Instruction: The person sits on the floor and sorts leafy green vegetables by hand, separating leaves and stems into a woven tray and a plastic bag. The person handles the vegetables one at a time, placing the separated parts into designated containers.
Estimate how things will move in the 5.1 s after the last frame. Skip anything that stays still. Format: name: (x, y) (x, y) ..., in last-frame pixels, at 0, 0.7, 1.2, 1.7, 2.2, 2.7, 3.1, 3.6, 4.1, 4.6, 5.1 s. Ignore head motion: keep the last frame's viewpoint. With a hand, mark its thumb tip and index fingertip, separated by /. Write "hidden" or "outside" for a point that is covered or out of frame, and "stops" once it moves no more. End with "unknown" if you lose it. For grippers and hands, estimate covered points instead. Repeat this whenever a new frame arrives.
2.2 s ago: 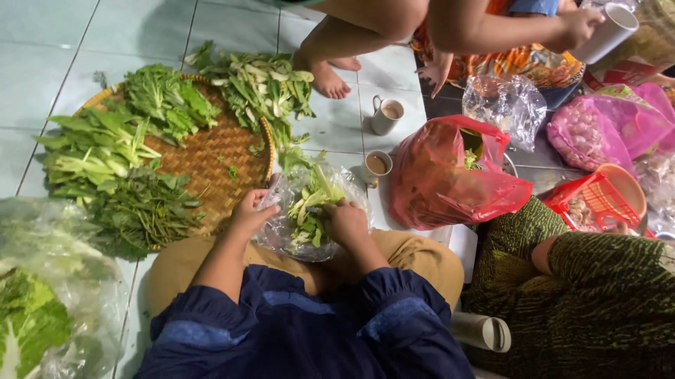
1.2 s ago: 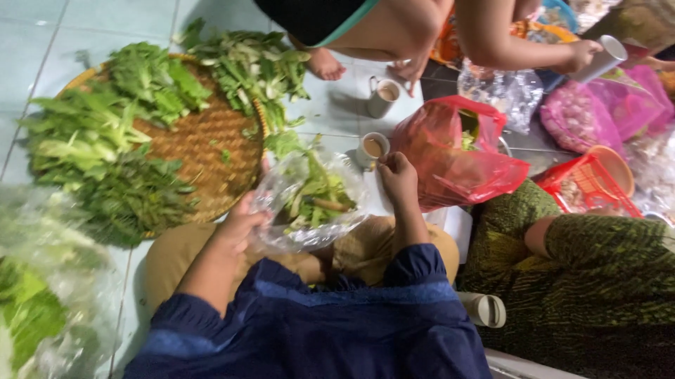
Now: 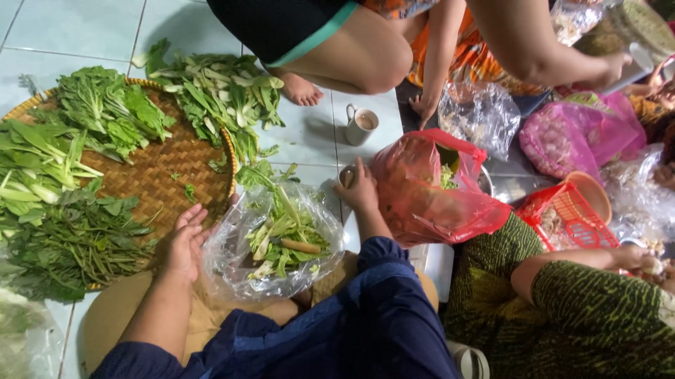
small knife with wooden handle: (294, 245) (294, 245) (294, 245) (294, 245) (294, 245) (294, 245) (294, 245) (294, 245) (295, 245) (305, 236) (315, 227)
small mug of milky coffee: (349, 179) (346, 187) (345, 192) (340, 193) (346, 193) (345, 195) stops
left hand: (196, 226)/(196, 204) (198, 219)/(196, 200) (198, 218)/(195, 200) (205, 216)/(201, 203) (208, 220)/(207, 209) (206, 224)/(206, 211) (212, 224)/(211, 211) (213, 226)/(211, 211) (222, 224)/(219, 210) (230, 198)/(232, 190) (258, 183)/(250, 173)
right hand: (332, 187)/(358, 157) (334, 199)/(348, 168) (340, 185)/(352, 163) (331, 188)/(341, 162) (351, 171)/(362, 156) (352, 171)/(363, 156) (352, 171)/(362, 157) (355, 169)/(365, 152) (304, 239)/(302, 232) (302, 246)/(304, 246) (318, 230)/(309, 225)

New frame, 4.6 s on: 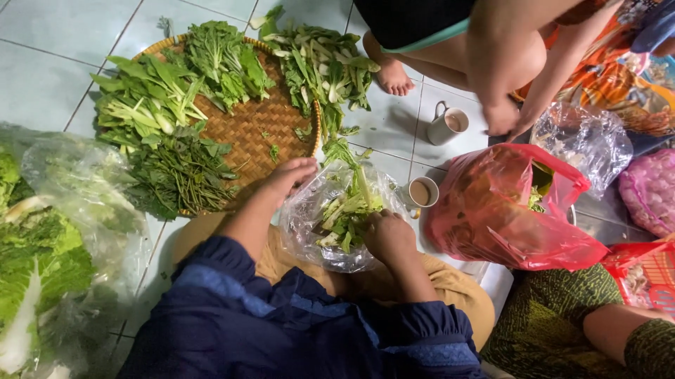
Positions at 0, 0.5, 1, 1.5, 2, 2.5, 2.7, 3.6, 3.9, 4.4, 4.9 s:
small knife with wooden handle: (370, 219) (382, 213) (362, 219) (352, 230) (360, 228) (368, 227) (369, 232) (259, 294) (208, 323) (292, 268) (360, 223)
small leafy green sprig: hidden (339, 148) (333, 187) (340, 222) (324, 209) (247, 154) (192, 70) hidden hidden hidden hidden
left hand: (313, 165)/(313, 158) (343, 157)/(337, 146) (330, 190)/(330, 181) (345, 236)/(347, 225) (339, 219)/(323, 198) (247, 154)/(228, 136) (207, 72)/(175, 73) (272, 109)/(270, 101) (182, 66)/(178, 57) (217, 149)/(215, 144) (244, 125)/(249, 124)
right hand: (367, 227)/(368, 228) (389, 215)/(380, 209) (372, 225)/(351, 217) (367, 223)/(352, 209) (358, 223)/(354, 214) (368, 229)/(354, 220) (367, 231)/(353, 223) (342, 241)/(334, 240) (207, 354)/(193, 353) (118, 261)/(122, 252) (345, 239)/(340, 235)

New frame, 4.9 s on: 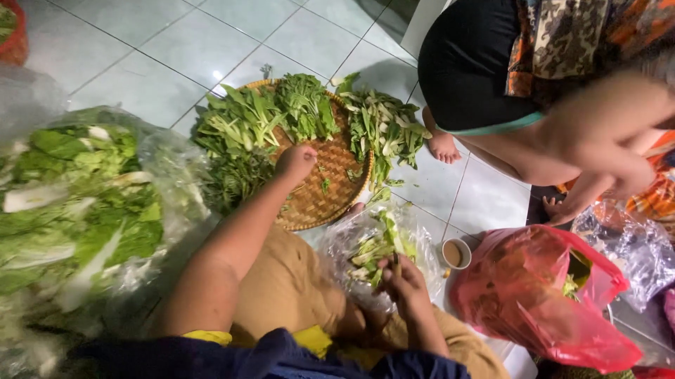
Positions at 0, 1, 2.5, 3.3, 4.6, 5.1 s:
small knife with wooden handle: (395, 264) (446, 251) (418, 262) hidden hidden (423, 265)
bunch of bok choy stalks and leaves: hidden (381, 169) (392, 243) (371, 239) (361, 235) (371, 232)
left hand: (313, 157)/(317, 157) (378, 180)/(387, 170) (389, 261)/(387, 245) (366, 232)/(373, 211) (365, 219)/(368, 215) (390, 244)/(383, 228)
right hand: (383, 272)/(379, 267) (440, 259)/(430, 253) (401, 261)/(403, 257) (403, 264)/(404, 251) (394, 262)/(401, 266) (406, 266)/(407, 265)

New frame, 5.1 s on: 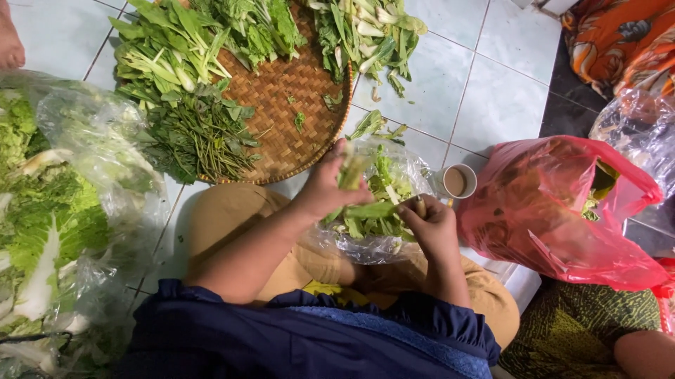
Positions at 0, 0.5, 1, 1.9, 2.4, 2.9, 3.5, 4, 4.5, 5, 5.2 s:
small knife with wooden handle: (419, 206) hidden hidden hidden hidden (402, 205) (415, 205) (427, 204) (398, 210) hidden hidden
bunch of bok choy stalks and leaves: (354, 179) (365, 202) (369, 196) (377, 205) (380, 212) (380, 204) (375, 218) (402, 202) (397, 206) (389, 204) (385, 198)
left hand: (375, 196)/(366, 175) (385, 202)/(377, 188) (384, 199)/(374, 192) (373, 218)/(366, 207) (364, 230)/(360, 224) (358, 216)/(368, 200) (365, 226)/(374, 225) (350, 228)/(360, 229) (382, 218)/(381, 209) (373, 210)/(371, 203) (373, 213)/(371, 204)
right hand: (399, 209)/(401, 207) (395, 213)/(390, 186) (386, 209)/(391, 194) (384, 216)/(379, 196) (392, 223)/(379, 201) (410, 209)/(402, 192) (392, 220)/(377, 205) (436, 205)/(414, 190) (406, 210)/(391, 225) (384, 210)/(382, 207) (382, 207)/(380, 200)

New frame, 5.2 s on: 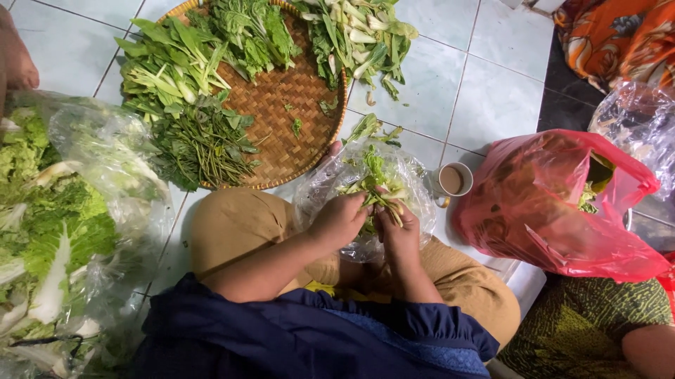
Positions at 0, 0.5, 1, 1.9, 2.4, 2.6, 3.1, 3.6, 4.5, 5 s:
small knife with wooden handle: hidden hidden (398, 212) (394, 215) (412, 205) (407, 199) (403, 201) (398, 203) (426, 194) (419, 198)
bunch of bok choy stalks and leaves: (380, 197) (294, 147) (195, 47) hidden hidden hidden hidden hidden hidden hidden
single dark green leaf with pale stem: hidden hidden hidden (366, 64) (366, 45) (368, 95) (232, 69) hidden hidden hidden
left hand: (367, 212)/(367, 203) (289, 141)/(308, 140) (213, 53)/(200, 46) (361, 81)/(374, 67) (358, 65)/(358, 50) (363, 115)/(355, 79) (229, 75)/(234, 73) (328, 53)/(308, 30) (326, 30)/(304, 28) (345, 18)/(332, 13)
right hand: (377, 206)/(374, 198) (383, 228)/(391, 196) (387, 218)/(398, 221) (388, 219)/(386, 212) (404, 207)/(407, 207) (402, 200)/(405, 186) (392, 202)/(391, 186) (399, 213)/(394, 195) (427, 195)/(415, 186) (418, 197)/(411, 196)

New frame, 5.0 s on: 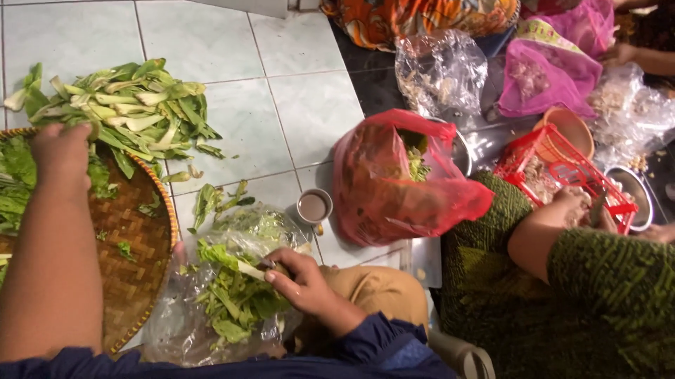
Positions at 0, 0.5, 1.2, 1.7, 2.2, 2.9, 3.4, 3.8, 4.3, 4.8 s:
small knife with wooden handle: (270, 270) (299, 261) (334, 252) (245, 319) (240, 315) hidden hidden (274, 278) hidden hidden
long pale stalk with green leaves: (90, 132) (176, 240) (294, 275) (207, 283) (234, 273) (237, 295) (248, 291) (177, 327) (234, 356) (255, 305)
left hand: (86, 128)/(70, 128) (164, 285)/(159, 267) (233, 320)/(221, 283) (202, 285)/(201, 267) (225, 271)/(229, 264) (228, 297)/(236, 288) (243, 316)/(248, 328) (158, 308)/(160, 298) outside (232, 338)/(258, 349)
right hand: (267, 272)/(264, 270) (271, 270)/(264, 260) (312, 264)/(317, 264) (254, 323)/(236, 292) (251, 322)/(242, 294) (246, 300)/(233, 283) (258, 287)/(249, 281) (277, 283)/(272, 283) (249, 311)/(268, 341) (266, 300)/(278, 305)

